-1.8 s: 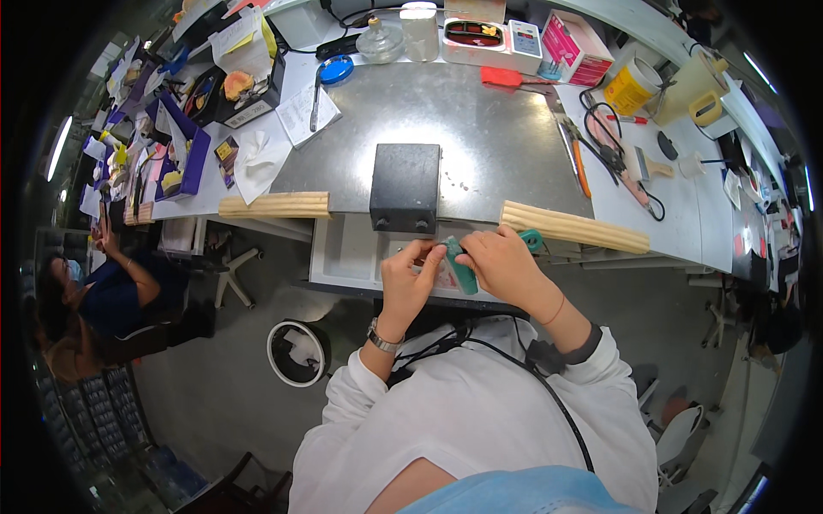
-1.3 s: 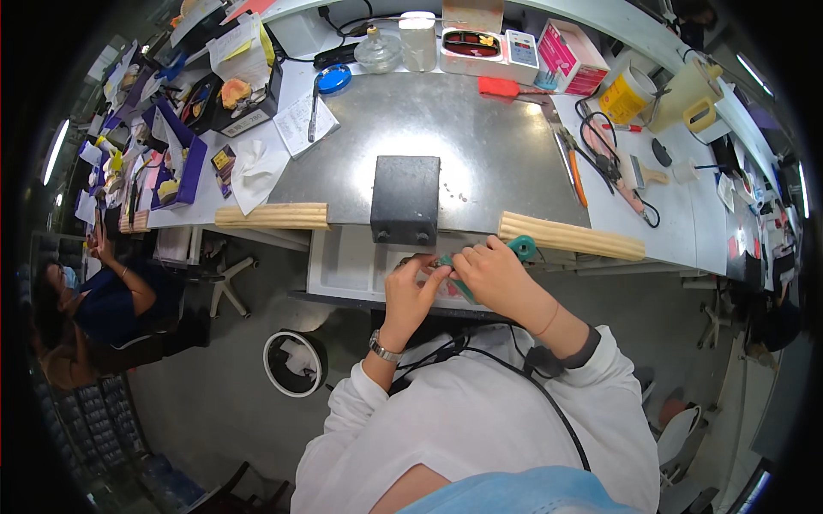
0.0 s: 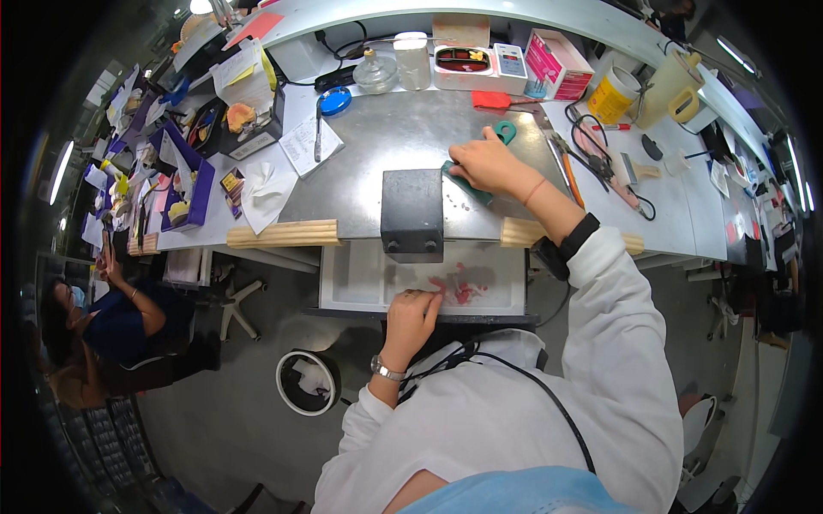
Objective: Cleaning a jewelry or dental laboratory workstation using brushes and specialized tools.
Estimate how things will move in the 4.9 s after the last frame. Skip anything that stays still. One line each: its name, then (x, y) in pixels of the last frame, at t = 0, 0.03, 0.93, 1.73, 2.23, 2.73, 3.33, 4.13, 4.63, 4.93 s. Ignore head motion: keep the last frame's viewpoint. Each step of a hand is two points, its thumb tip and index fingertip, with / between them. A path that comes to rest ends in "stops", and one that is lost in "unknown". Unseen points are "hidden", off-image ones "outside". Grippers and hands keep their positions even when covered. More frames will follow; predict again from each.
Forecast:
green scraper: (480, 164) (482, 165) (498, 200) (506, 251) (487, 274) (446, 178) (381, 160) (404, 118) (482, 160) (489, 233)
left hand: (439, 297)/(433, 299) (440, 298)/(434, 299) (445, 306)/(438, 307) (447, 302)/(441, 299) (454, 299)/(446, 288) (398, 258)/(389, 259) (378, 258)/(367, 238) (377, 258)/(366, 235) (367, 253)/(363, 239) (448, 272)/(437, 254)
right hand: (453, 172)/(463, 165) (453, 172)/(463, 165) (467, 201)/(476, 195) (479, 254)/(491, 247) (480, 292)/(489, 278) (440, 196)/(437, 181) (382, 171)/(386, 170) (398, 127)/(403, 127) (482, 147)/(473, 158) (483, 246)/(479, 239)

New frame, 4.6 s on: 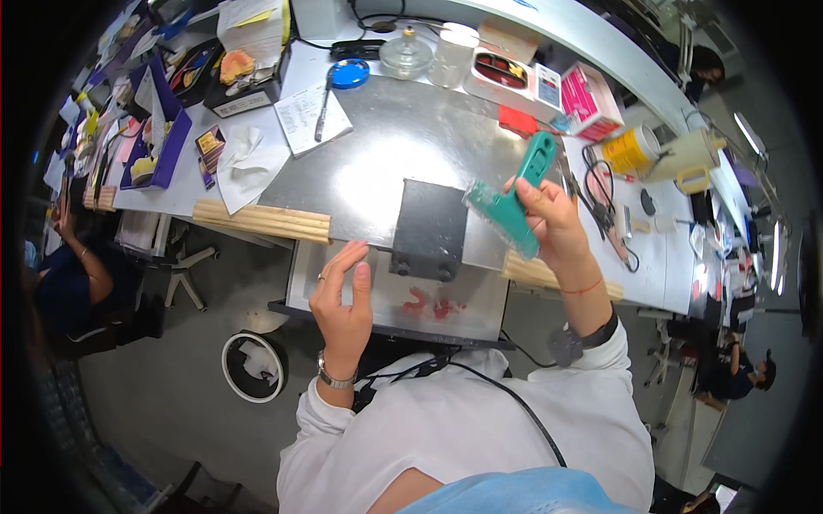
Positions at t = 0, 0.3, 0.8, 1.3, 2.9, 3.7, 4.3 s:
green scraper: (517, 195) (507, 273) (623, 263) (653, 265) stops
wooden-handled flat brush: (634, 222) (634, 222) (634, 222) (634, 222) (571, 146) (593, 190) (505, 221)
left hand: (365, 266)/(361, 248) (459, 307)/(451, 286) (418, 314)/(413, 317) (403, 305)/(400, 301) (397, 302)/(391, 304) stops
right hand: (522, 183)/(505, 188) (498, 285)/(491, 274) (615, 255)/(618, 250) (648, 279)/(654, 268) (564, 141)/(564, 137) (589, 183)/(590, 189) (503, 226)/(503, 217)

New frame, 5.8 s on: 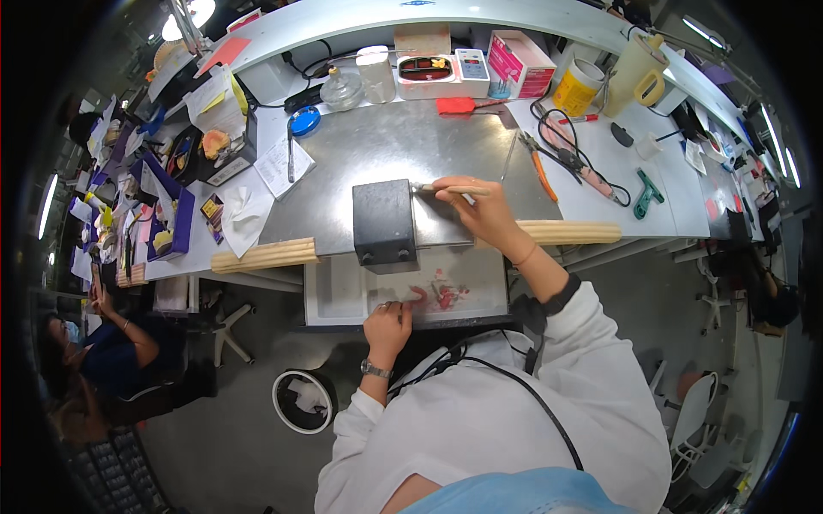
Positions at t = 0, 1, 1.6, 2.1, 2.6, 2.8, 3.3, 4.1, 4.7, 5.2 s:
wooden-handled flat brush: (444, 190) (462, 169) (465, 181) (465, 173) (448, 139) (413, 138) (342, 150) (368, 141) (330, 212) (318, 158)
left hand: (407, 304)/(401, 310) (405, 305)/(400, 313) (406, 304)/(400, 311) (409, 314)/(404, 323) (417, 319)/(413, 324) (421, 318)/(417, 319) (425, 317)/(421, 317) (342, 280)/(343, 275) (347, 247)/(330, 225) (320, 260)/(308, 242)
right hand: (443, 197)/(435, 192) (457, 158)/(459, 159) (462, 171)/(462, 173) (456, 170)/(455, 170) (439, 132)/(439, 136) (399, 139)/(405, 145) (334, 161)/(338, 164) (356, 149)/(362, 145) (325, 208)/(323, 203) (315, 169)/(307, 166)

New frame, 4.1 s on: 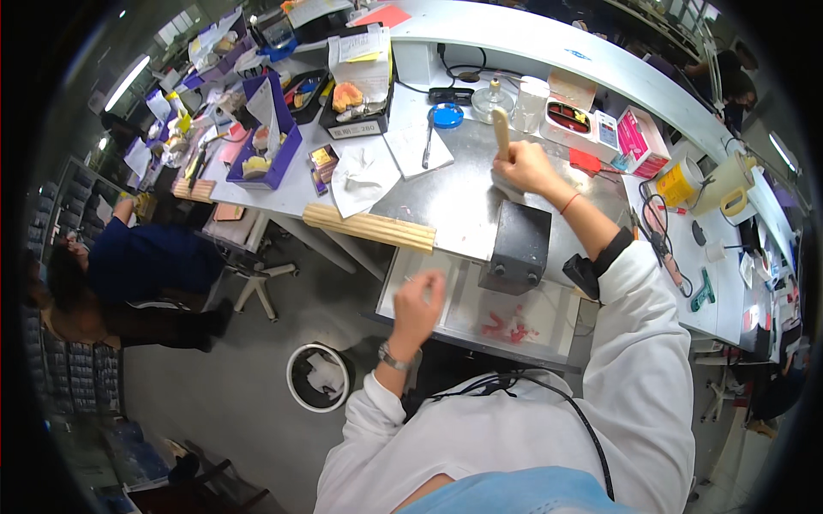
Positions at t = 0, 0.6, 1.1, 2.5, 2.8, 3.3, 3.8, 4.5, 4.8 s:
wooden-handled flat brush: (505, 161) (455, 211) (456, 156) (439, 299) (504, 321) (531, 325) (540, 325) (532, 331) (551, 316)
small white notepad: (419, 148) (419, 148) (419, 148) (416, 150) (409, 145) (406, 152) (413, 166) (418, 145) (418, 151)
grey pen: (428, 141) (428, 141) (428, 141) (428, 141) (437, 136) (468, 134) stops
left hand: (442, 279)/(442, 275) (453, 250)/(444, 223) (426, 253)/(420, 231) (409, 155)/(391, 138) (448, 155)/(430, 150) (418, 146)/(399, 131) (399, 156)/(376, 142) (441, 158)/(429, 150) (429, 187)/(418, 179)
right hand: (494, 164)/(497, 162) (452, 206)/(450, 201) (450, 165)/(442, 159) (464, 306)/(429, 300) (502, 336)/(492, 321) (525, 333)/(519, 319) (529, 333)/(523, 320) (528, 337)/(523, 324) (548, 321)/(544, 311)

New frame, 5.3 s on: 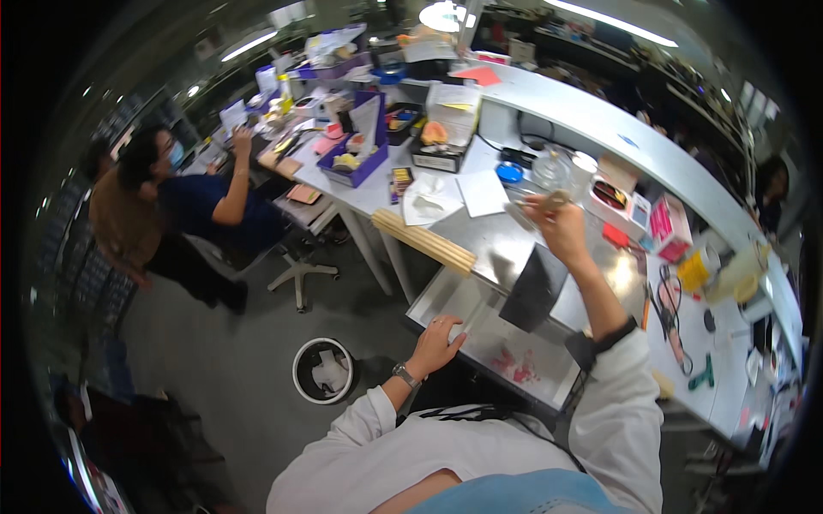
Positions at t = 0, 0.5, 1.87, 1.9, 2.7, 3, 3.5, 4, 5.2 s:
wooden-handled flat brush: (536, 208) (482, 263) (474, 277) (471, 285) (458, 325) (606, 277) (583, 336) (635, 343) (631, 327)
left hand: (463, 334)/(460, 323) (464, 346)/(461, 339) (465, 348)/(463, 343) (464, 348)/(463, 343) (458, 348)/(455, 343) (458, 347)/(456, 345) (455, 346)/(451, 345) (454, 345)/(448, 345) unknown
right hand: (527, 206)/(527, 199) (486, 274)/(490, 269) (484, 287)/(485, 284) (482, 299)/(481, 295) (473, 338)/(469, 331) (597, 281)/(596, 276) (573, 344)/(575, 325) (635, 346)/(635, 336) (626, 332)/(630, 331)

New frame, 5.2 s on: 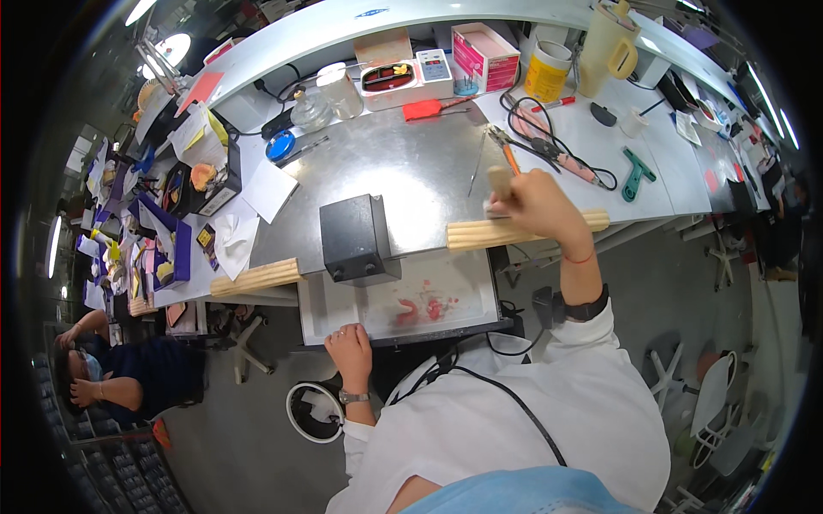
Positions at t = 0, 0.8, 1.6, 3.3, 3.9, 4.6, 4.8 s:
wooden-handled flat brush: (499, 193) (404, 225) (426, 170) hidden (618, 157) stops
white workbench drawer: hidden (395, 300) (394, 300) (403, 301) (407, 299) (399, 269) (399, 269)
right hand: (495, 203)/(501, 198) (408, 235)/(408, 225) (423, 161)/(428, 162) (635, 152)/(636, 147) (574, 262)/(578, 259) (542, 292)/(543, 291) (539, 352)/(540, 352)

